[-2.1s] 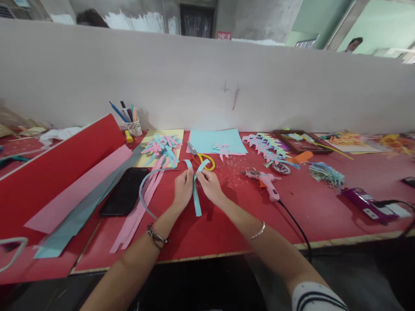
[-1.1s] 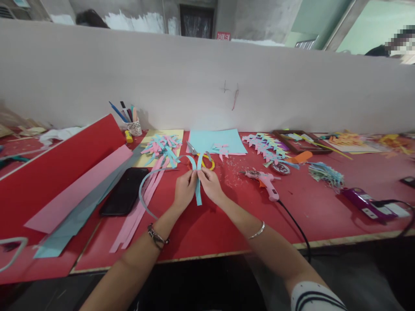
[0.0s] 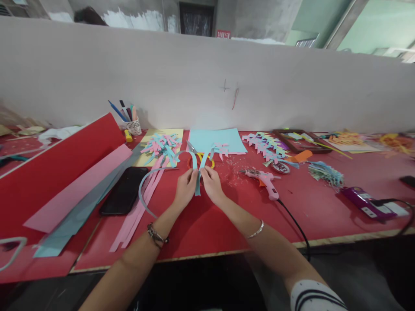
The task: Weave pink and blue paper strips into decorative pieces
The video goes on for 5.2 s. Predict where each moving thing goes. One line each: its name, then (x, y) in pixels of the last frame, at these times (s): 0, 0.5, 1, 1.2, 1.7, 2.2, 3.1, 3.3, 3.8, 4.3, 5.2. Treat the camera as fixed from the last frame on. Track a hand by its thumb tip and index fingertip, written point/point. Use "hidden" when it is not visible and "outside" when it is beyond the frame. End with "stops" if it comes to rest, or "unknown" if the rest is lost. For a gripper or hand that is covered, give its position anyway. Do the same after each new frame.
light blue paper strip: (202, 164) (199, 164) (198, 162) (197, 163) (200, 163) (201, 162) (198, 160) (200, 160) (199, 158) (193, 189) (203, 207)
light blue paper strip: (195, 162) (190, 162) (192, 164) (191, 164) (193, 164) (194, 163) (191, 162) (189, 160) (192, 162) (162, 141) (165, 176)
left hand: (197, 169)/(194, 181) (194, 167)/(190, 181) (197, 170)/(193, 182) (195, 168)/(193, 181) (196, 171)/(195, 182) (198, 170)/(195, 181) (196, 170)/(195, 181) (194, 167)/(193, 180) (197, 169)/(195, 181) (160, 148)/(160, 157) (179, 221)/(186, 208)
right hand: (200, 170)/(205, 178) (198, 172)/(204, 180) (197, 172)/(203, 181) (198, 172)/(204, 181) (198, 171)/(204, 180) (200, 169)/(204, 178) (198, 170)/(203, 181) (200, 169)/(203, 179) (201, 166)/(202, 172) (210, 215)/(211, 222) (202, 184)/(196, 186)

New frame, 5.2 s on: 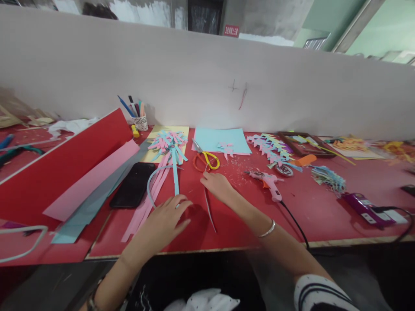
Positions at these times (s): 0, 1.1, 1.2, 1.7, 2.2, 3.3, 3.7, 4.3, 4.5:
light blue paper strip: (208, 205) (197, 196) (197, 200) (195, 206) (201, 206) (200, 203) (203, 202) (204, 193) (204, 192)
left hand: (186, 217)/(192, 205) (197, 195)/(204, 201) (199, 197)/(206, 198) (186, 199)/(192, 205) (197, 208)/(193, 219) (190, 204)/(191, 214) (185, 206)/(184, 215) (176, 199)/(174, 208) (176, 199)/(174, 208)
right hand: (207, 183)/(202, 184) (213, 194)/(213, 196) (213, 196)/(213, 197) (216, 201)/(216, 201) (202, 212)/(202, 213) (205, 204)/(210, 211) (214, 204)/(217, 208) (228, 188)/(227, 195) (229, 187)/(231, 199)

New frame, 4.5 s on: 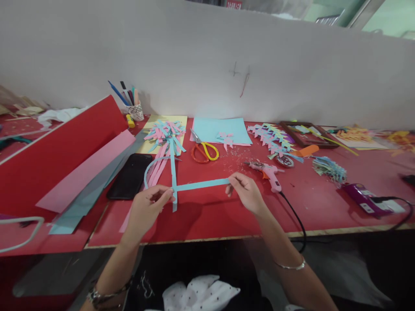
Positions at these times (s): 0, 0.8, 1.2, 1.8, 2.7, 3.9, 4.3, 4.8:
light blue paper strip: (202, 184) (209, 170) (213, 169) stops
light blue paper strip: (174, 172) (174, 172) (174, 173) (178, 184) (183, 187) (198, 186) (194, 189) (200, 187)
left hand: (173, 190)/(171, 200) (176, 203)/(176, 188) (174, 196)/(179, 190) (161, 195)/(165, 195) (161, 197)/(166, 198) (190, 187)/(187, 199) (193, 190)/(194, 198) (186, 185)/(187, 188)
right hand: (228, 178)/(229, 190) (225, 175)/(226, 176) (207, 186)/(201, 178) (172, 184)/(167, 169) (179, 189)/(176, 181) (204, 186)/(205, 193) (199, 191)/(197, 196) (205, 192)/(201, 191)

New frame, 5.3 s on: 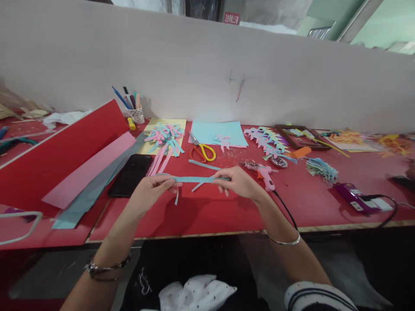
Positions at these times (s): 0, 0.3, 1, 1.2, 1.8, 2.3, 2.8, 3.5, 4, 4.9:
light blue paper strip: (196, 180) (196, 176) (195, 175) (197, 161) (188, 159) stops
light blue paper strip: (159, 175) (159, 175) (159, 175) (159, 175) (156, 179) (170, 167) (179, 189) (191, 190) (193, 190) (197, 190)
left hand: (176, 181)/(180, 184) (174, 180)/(176, 184) (172, 182)/(175, 183) (168, 183)/(170, 184) (177, 197)/(177, 198) (172, 200)/(174, 202) (166, 189)/(169, 191) (189, 193)/(191, 195) (188, 189)/(187, 195) (176, 188)/(177, 196)
right hand: (212, 182)/(212, 188) (220, 174)/(221, 179) (223, 167)/(227, 175) (223, 158)/(226, 165) (174, 181)/(170, 170) (172, 167)/(166, 168) (194, 183)/(185, 185) (189, 194)/(186, 194) (195, 191)/(199, 195) (211, 198)/(207, 197)

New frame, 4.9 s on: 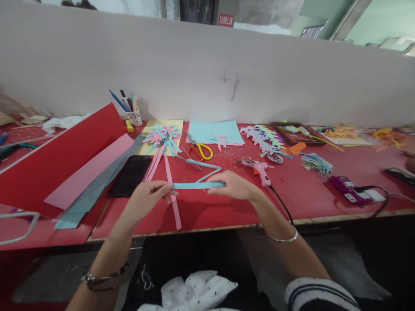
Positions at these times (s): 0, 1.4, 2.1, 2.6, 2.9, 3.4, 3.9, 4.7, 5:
light blue paper strip: (193, 186) (187, 179) (188, 176) (195, 153) stops
pink paper strip: (173, 194) (173, 194) (173, 194) (173, 194) (165, 195) (169, 195) (188, 175) (189, 187) (189, 186)
left hand: (174, 185)/(175, 192) (162, 184)/(166, 190) (163, 184)/(166, 185) (175, 207)/(171, 183) (169, 211)/(161, 182) (168, 201)/(160, 178) (181, 186)/(181, 196) (183, 189)/(182, 191) (182, 188)/(181, 191)
right hand: (208, 194)/(205, 193) (213, 175)/(211, 179) (214, 170)/(218, 178) (195, 176)/(193, 162) (166, 206)/(163, 180) (166, 193)/(167, 194) (195, 170)/(195, 165) (193, 186)/(192, 190) (193, 186)/(197, 192)

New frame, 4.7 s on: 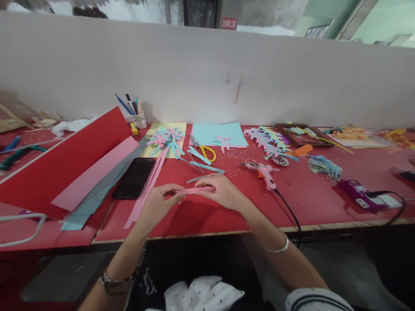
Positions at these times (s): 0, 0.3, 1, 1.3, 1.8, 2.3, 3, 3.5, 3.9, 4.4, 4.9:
pink paper strip: (192, 191) (192, 190) (192, 189) (193, 189) (191, 184) (186, 189) (186, 193) (185, 191) (204, 174) stops
pink paper strip: (150, 187) (150, 187) (150, 187) (150, 187) (150, 187) (150, 187) (150, 187) (150, 187) (151, 185) (166, 189) (169, 196)
left hand: (186, 193)/(184, 194) (185, 191)/(184, 195) (182, 190)/(183, 195) (175, 189)/(177, 196) (164, 190)/(167, 196) (164, 197)/(167, 202) (162, 198)/(162, 203) (159, 196)/(160, 202) (148, 199)/(146, 194) (160, 202)/(163, 202) (161, 201)/(166, 202)
right hand: (196, 190)/(195, 194) (196, 190)/(200, 196) (198, 190)/(200, 195) (205, 188)/(207, 192) (214, 180)/(213, 188) (203, 186)/(200, 174) (209, 190)/(213, 198) (209, 186)/(216, 196) (223, 181)/(226, 178) (185, 195)/(182, 181) (165, 202)/(169, 187)

